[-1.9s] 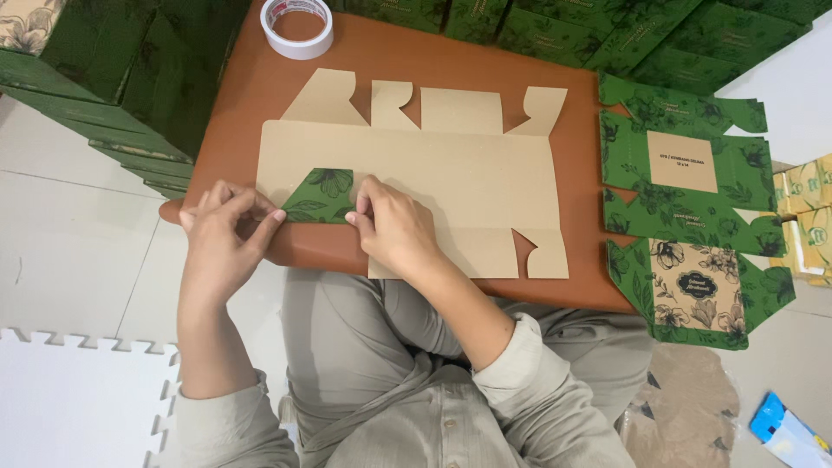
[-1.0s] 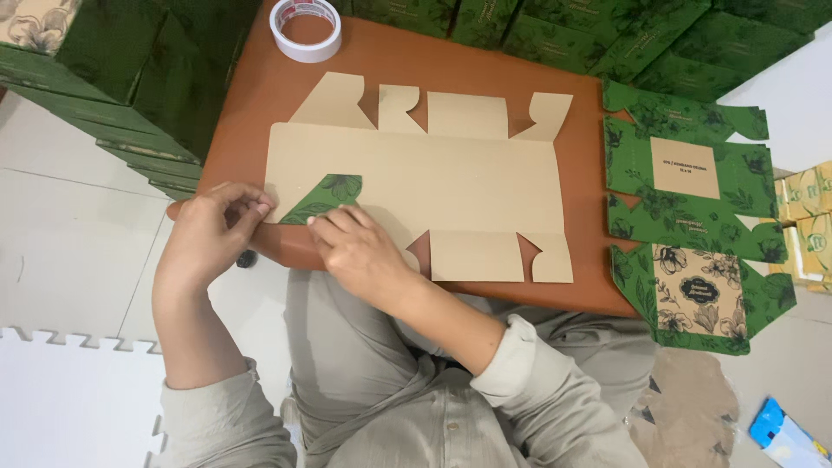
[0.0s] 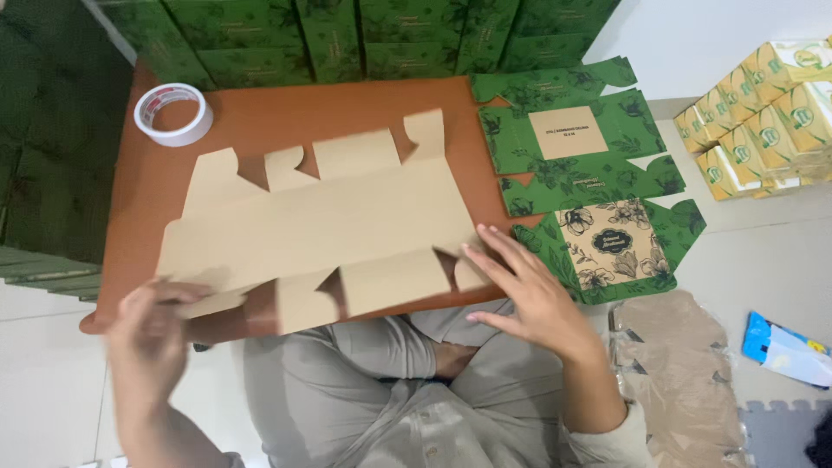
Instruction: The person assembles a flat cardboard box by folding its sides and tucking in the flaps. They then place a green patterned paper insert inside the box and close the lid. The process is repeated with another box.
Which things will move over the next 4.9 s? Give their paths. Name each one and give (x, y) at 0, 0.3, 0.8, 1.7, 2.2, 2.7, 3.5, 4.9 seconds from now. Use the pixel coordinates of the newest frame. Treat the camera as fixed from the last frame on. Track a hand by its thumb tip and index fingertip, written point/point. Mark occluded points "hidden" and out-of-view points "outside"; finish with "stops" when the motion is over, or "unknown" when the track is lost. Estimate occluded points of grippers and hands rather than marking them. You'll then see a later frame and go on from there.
green floral and kraft cardboard box blank: (318, 224) (349, 277) (374, 203) (359, 198) (348, 190) (352, 185) (350, 182) (356, 197)
left hand: (168, 325)/(194, 303) (180, 298)/(169, 279) (420, 382)/(393, 298) (337, 317)/(352, 297) (332, 275)/(310, 245) (350, 283)/(352, 264) (362, 318)/(357, 243) (277, 215)/(271, 210)
right hand: (465, 318)/(462, 247) (496, 278)/(468, 262) (445, 283)/(426, 261) (447, 277)/(421, 273) (424, 247)/(412, 213) (345, 324)/(347, 270) (410, 312)/(400, 234) (422, 184)/(419, 156)

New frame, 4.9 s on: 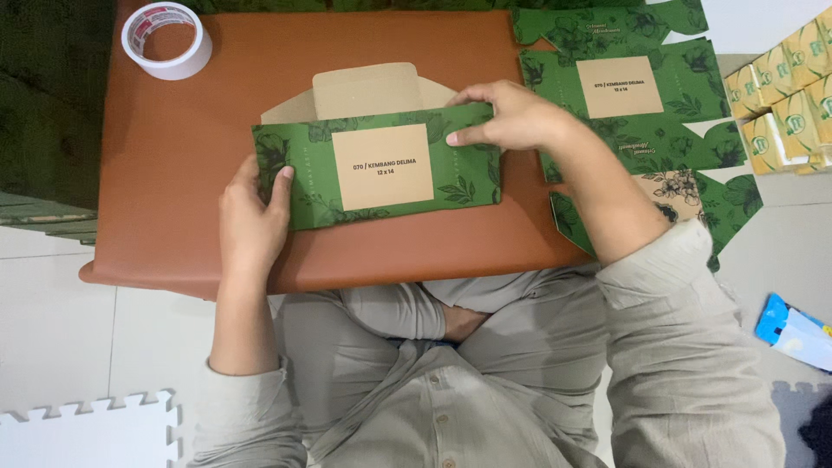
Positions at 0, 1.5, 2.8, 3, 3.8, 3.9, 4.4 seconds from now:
green floral and kraft cardboard box blank: (377, 153) (374, 153) (378, 154) (380, 151) (341, 209) (328, 196) (356, 160)
left hand: (289, 170)/(282, 163) (304, 200)/(322, 172) (302, 199)/(323, 169) (309, 201)/(315, 165) (241, 284)/(245, 267) (216, 244)/(209, 223) (352, 233)/(339, 188)
right hand: (452, 143)/(449, 109) (406, 247)/(408, 194) (451, 183)/(459, 154) (416, 166)/(421, 99) (440, 333)/(404, 242) (454, 308)/(420, 239) (444, 271)/(420, 252)

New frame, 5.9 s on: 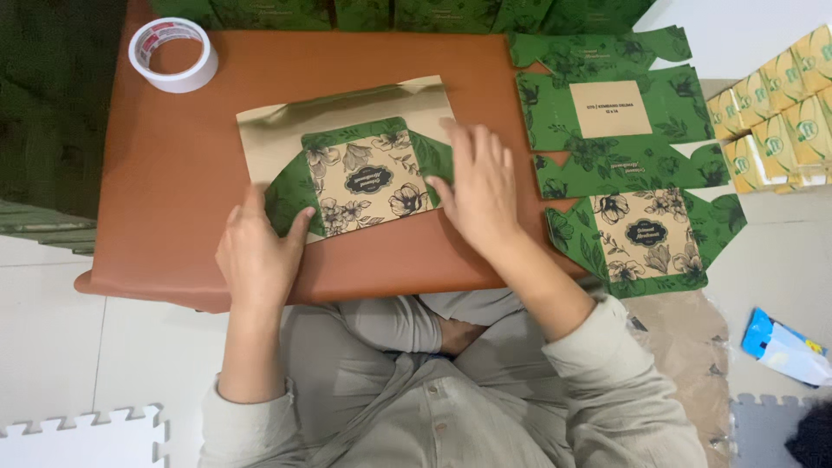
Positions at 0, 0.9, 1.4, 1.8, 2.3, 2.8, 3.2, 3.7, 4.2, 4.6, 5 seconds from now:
green floral and kraft cardboard box blank: (358, 162) (363, 158) (371, 160) (348, 158) (349, 169) (347, 164) (349, 163) (347, 165) (349, 163) (373, 173) (401, 182)
left hand: (311, 214)/(267, 184) (294, 212)/(297, 185) (296, 220)/(270, 181) (286, 241)/(290, 227) (369, 301)/(370, 291) (359, 273)/(343, 273) (345, 283)/(334, 281) (355, 290)/(358, 270) (343, 297)/(351, 274) (343, 287)/(343, 276) (415, 350)/(413, 328)
right hand: (433, 177)/(441, 133) (320, 263)/(316, 235) (408, 181)/(421, 88) (430, 244)/(425, 244) (425, 276)/(423, 275) (415, 255)/(419, 251) (401, 258)/(412, 224) (363, 273)/(373, 225) (431, 251)/(426, 221) (446, 268)/(413, 254) (460, 264)/(451, 260)

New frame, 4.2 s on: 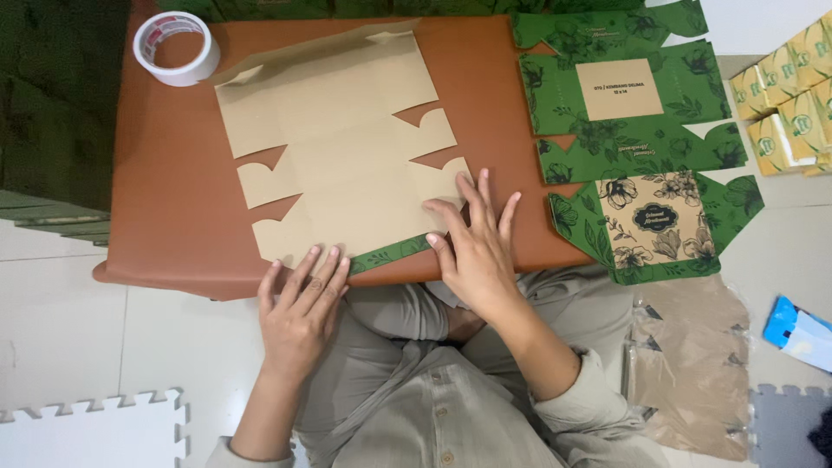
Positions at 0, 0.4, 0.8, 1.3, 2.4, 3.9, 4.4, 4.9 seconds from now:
green floral and kraft cardboard box blank: (346, 149) (369, 159) (395, 167) (395, 161) (404, 152) (406, 142) stops
left hand: (343, 283)/(350, 260) (342, 273)/(342, 263) (409, 334)/(407, 312) (314, 251)/(367, 207) (336, 258)/(338, 259) (349, 217)/(342, 223) (358, 218)/(351, 224) (356, 219)/(340, 217)
right hand: (430, 237)/(424, 207) (443, 254)/(410, 240) (456, 249)/(447, 245) (575, 159)/(539, 112) (408, 227)/(391, 224) (391, 213)/(392, 221) (388, 209)/(386, 214) (383, 208)/(372, 212)

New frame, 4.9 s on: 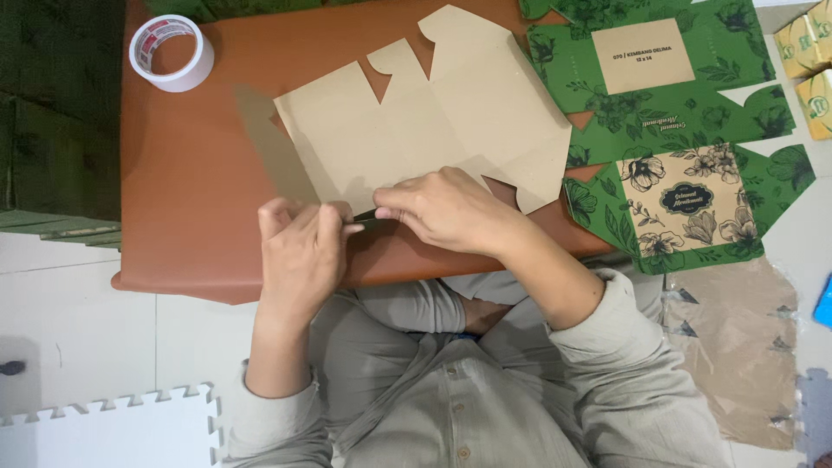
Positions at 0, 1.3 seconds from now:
left hand: (357, 221)/(340, 220) (380, 219)/(366, 207)
right hand: (383, 208)/(374, 212) (408, 205)/(388, 200)

